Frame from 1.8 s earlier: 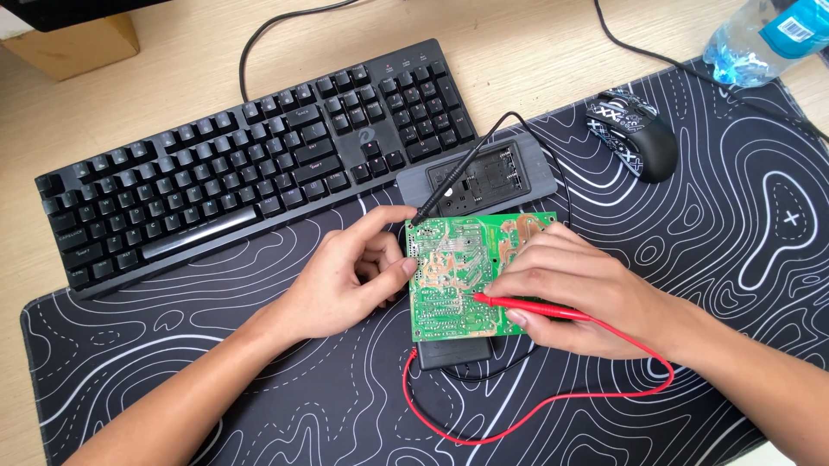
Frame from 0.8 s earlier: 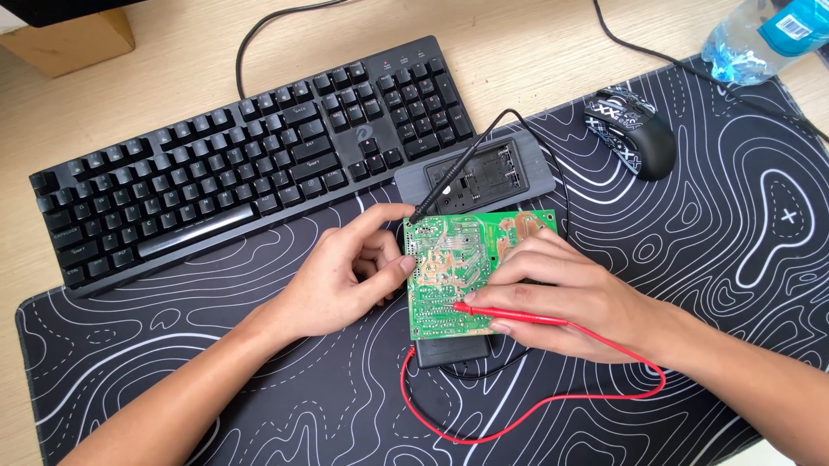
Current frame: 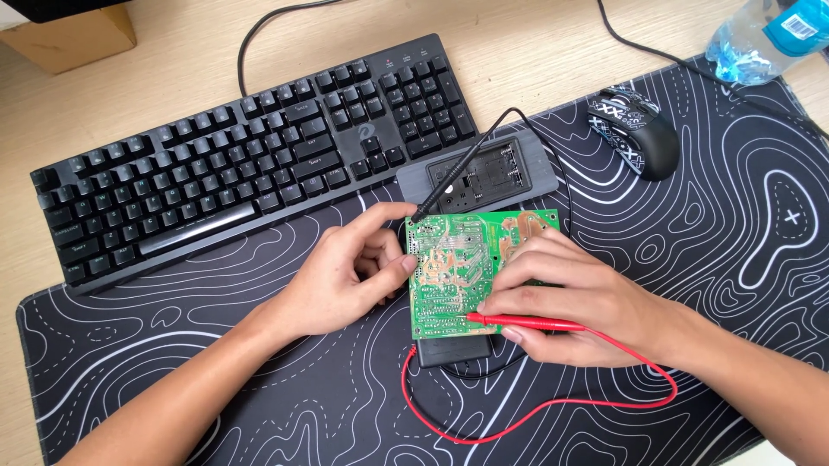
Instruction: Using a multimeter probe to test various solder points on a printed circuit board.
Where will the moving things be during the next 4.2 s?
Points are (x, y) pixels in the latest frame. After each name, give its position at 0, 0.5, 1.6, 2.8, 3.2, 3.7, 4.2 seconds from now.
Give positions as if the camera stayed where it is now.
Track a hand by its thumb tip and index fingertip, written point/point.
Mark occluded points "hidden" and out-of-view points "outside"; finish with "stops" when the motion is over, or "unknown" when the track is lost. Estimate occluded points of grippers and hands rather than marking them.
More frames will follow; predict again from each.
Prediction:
red multimeter probe: (525, 322) (521, 315) (522, 305) (530, 297) (530, 296) (531, 293) (530, 288)
right hand: (502, 330)/(483, 312) (502, 321)/(476, 304) (506, 315)/(477, 290) (515, 307)/(486, 284) (515, 307)/(486, 282) (514, 304)/(485, 277) (514, 301)/(486, 272)

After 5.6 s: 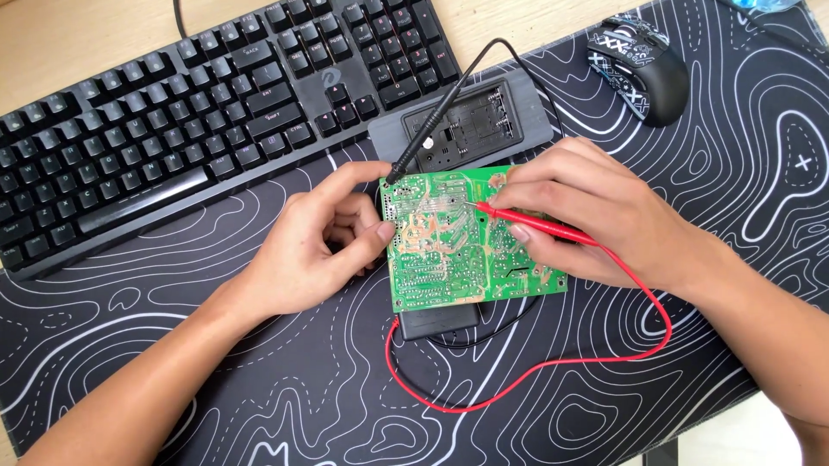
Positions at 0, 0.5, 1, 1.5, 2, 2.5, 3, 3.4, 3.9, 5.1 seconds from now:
red multimeter probe: (536, 224) (533, 233) (525, 239) (527, 240) (529, 239) (527, 237) (526, 236) (528, 241) (527, 242) (521, 260)
right hand: (515, 227)/(496, 203) (509, 233)/(494, 213) (499, 248)/(491, 217) (502, 238)/(492, 216) (504, 235)/(493, 212) (505, 234)/(490, 212) (502, 238)/(487, 211) (498, 234)/(483, 210) (497, 234)/(483, 210) (487, 242)/(474, 214)

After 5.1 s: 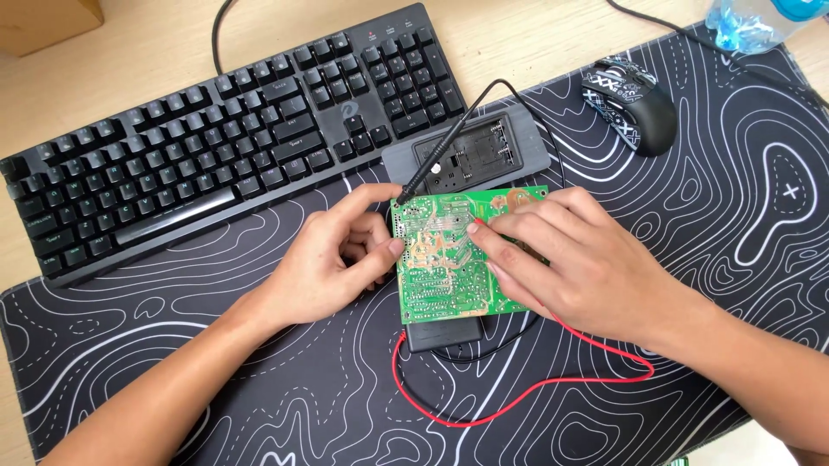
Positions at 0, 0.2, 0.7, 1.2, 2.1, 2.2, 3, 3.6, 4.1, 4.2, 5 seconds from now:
red multimeter probe: (521, 276) (529, 271) (566, 238) (573, 232) (585, 212) (581, 208) (583, 206) (580, 209) (574, 220) (587, 204) (577, 210)
right hand: (489, 259)/(477, 232) (496, 259)/(478, 230) (530, 241)/(530, 225) (545, 245)/(533, 228) (558, 210)/(548, 214) (557, 205)/(542, 206) (557, 202)/(543, 206) (556, 209)/(540, 211) (549, 221)/(537, 218) (560, 204)/(551, 203) (550, 211)/(539, 208)

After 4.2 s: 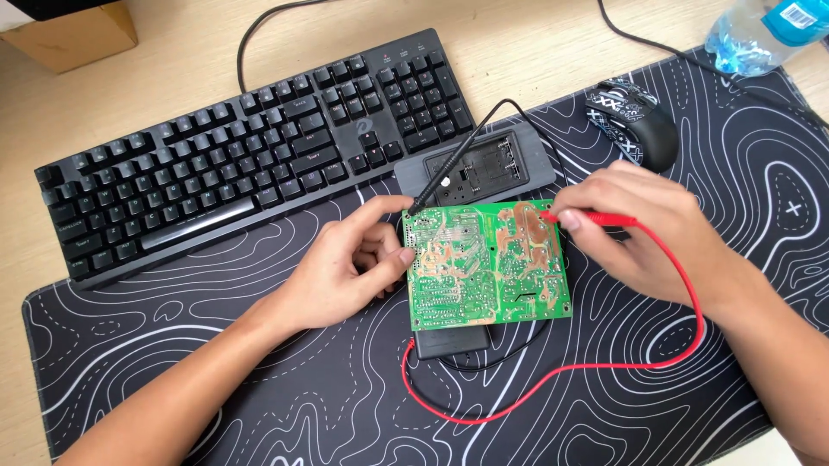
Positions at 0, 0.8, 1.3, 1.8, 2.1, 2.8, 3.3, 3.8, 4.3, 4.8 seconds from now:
right hand: (565, 218)/(556, 218) (555, 224)/(544, 222) (558, 214)/(548, 214) (559, 214)/(546, 216) (558, 212)/(547, 208) (561, 211)/(550, 211) (561, 210)/(549, 206) (550, 221)/(546, 214) (543, 225)/(547, 219) (543, 225)/(548, 216)

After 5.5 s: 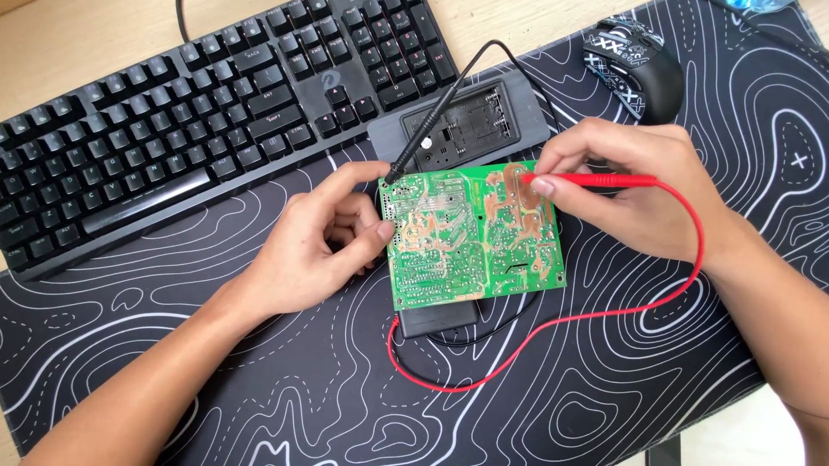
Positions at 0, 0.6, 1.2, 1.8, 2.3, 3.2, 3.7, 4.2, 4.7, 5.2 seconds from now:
red multimeter probe: (589, 180) (596, 180) (594, 180) (590, 179) (598, 183) (600, 183) (597, 180) (579, 176) (574, 142) (538, 98)
black multimeter probe: (403, 160) (403, 159) (402, 160) (402, 160) (404, 159) (404, 157) (403, 159) (403, 163) (405, 151) (343, 130)
left hand: (388, 227)/(394, 178) (386, 227)/(393, 179) (387, 228)/(394, 180) (388, 227)/(395, 180) (389, 227)/(396, 180) (389, 227)/(398, 179) (389, 228)/(396, 181) (388, 229)/(395, 186) (390, 211)/(392, 174) (367, 156)/(346, 213)
right hand: (535, 185)/(540, 178) (542, 181)/(548, 178) (542, 177)/(548, 177) (535, 178)/(542, 175) (546, 182)/(549, 178) (550, 185)/(550, 183) (547, 188)/(540, 182) (529, 185)/(537, 186) (524, 167)/(540, 175) (508, 150)/(530, 151)

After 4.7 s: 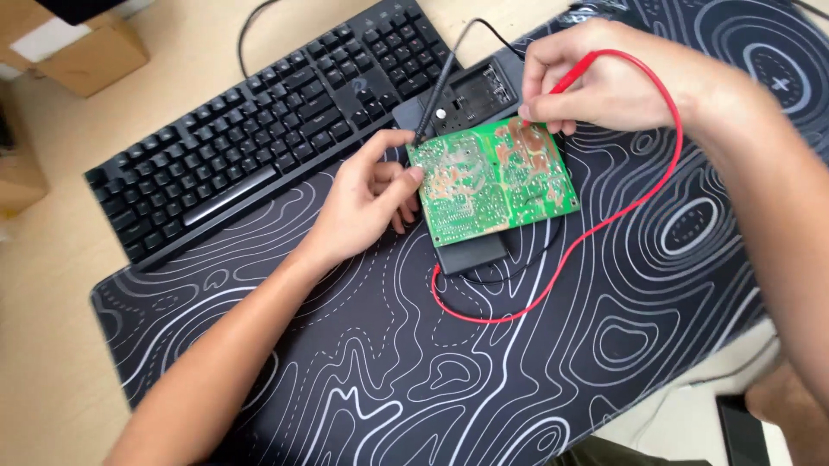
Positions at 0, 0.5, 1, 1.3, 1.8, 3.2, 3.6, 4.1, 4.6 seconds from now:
red multimeter probe: (561, 85) (523, 54) (565, 89) (565, 88) (584, 107) (583, 115) (585, 126) (587, 114) (586, 122)
black multimeter probe: (425, 122) (375, 110) (405, 121) (414, 122) (401, 122) stops
left hand: (419, 172)/(417, 146) (395, 127)/(384, 176) (426, 144)/(400, 180) (432, 143)/(416, 194) (425, 138)/(401, 181) stops
right hand: (524, 115)/(539, 121) (507, 101)/(525, 97) (530, 121)/(539, 118) (528, 115)/(536, 114) (546, 124)/(548, 129) (544, 129)/(546, 124) (542, 141)/(550, 140) (543, 128)/(553, 127) (546, 139)/(551, 136)

